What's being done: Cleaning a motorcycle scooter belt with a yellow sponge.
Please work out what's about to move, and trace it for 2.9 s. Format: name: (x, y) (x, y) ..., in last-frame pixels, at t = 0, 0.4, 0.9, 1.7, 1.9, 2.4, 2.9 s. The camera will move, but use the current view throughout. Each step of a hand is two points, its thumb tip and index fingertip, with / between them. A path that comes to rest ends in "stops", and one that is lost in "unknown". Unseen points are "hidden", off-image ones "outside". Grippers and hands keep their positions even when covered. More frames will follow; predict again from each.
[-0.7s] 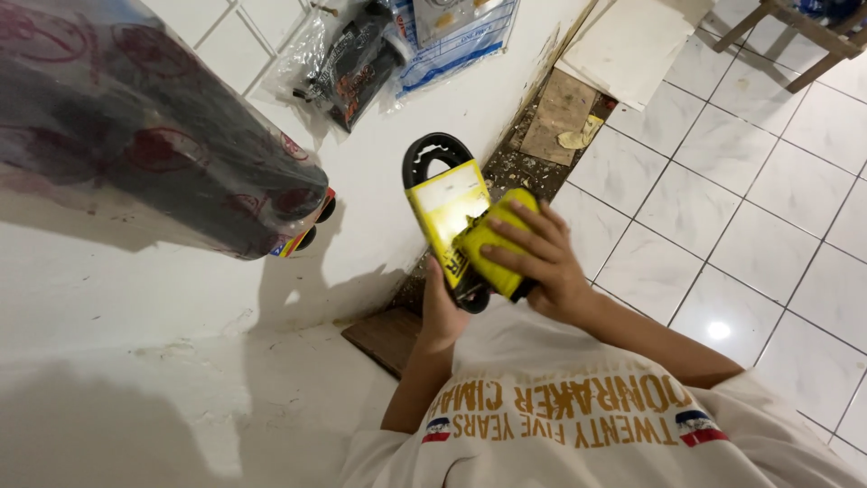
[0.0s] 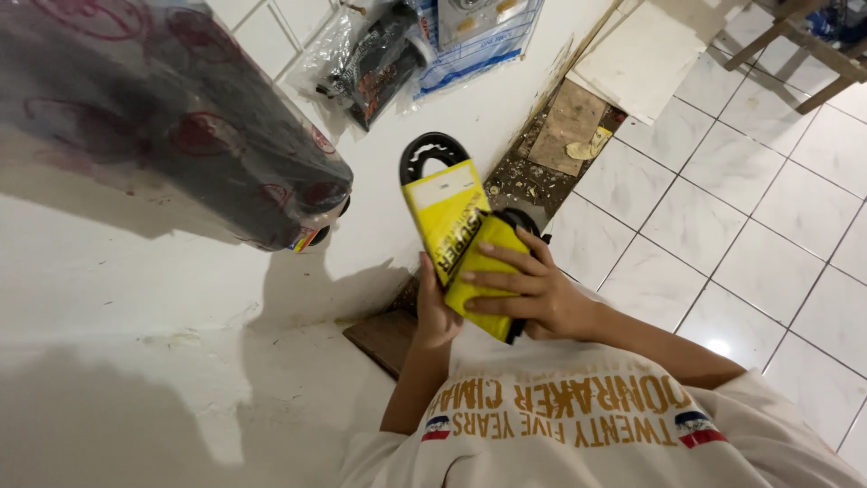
black scooter belt in yellow sleeve: (448, 220) (457, 220) (457, 221) (445, 222) (467, 224) stops
yellow sponge with black backing: (493, 277) (491, 257) (492, 252) (512, 269) (514, 241) (519, 234) (517, 228)
left hand: (421, 255)/(463, 240) (437, 262)/(468, 240) (434, 258)/(465, 233) (414, 256)/(454, 233) (438, 257)/(486, 252) (432, 256)/(472, 239) (430, 254)/(467, 236)
right hand: (509, 305)/(475, 296) (497, 282)/(471, 268) (502, 277)/(471, 263) (526, 301)/(493, 290) (512, 268)/(494, 254) (512, 272)/(497, 252) (521, 253)/(494, 243)

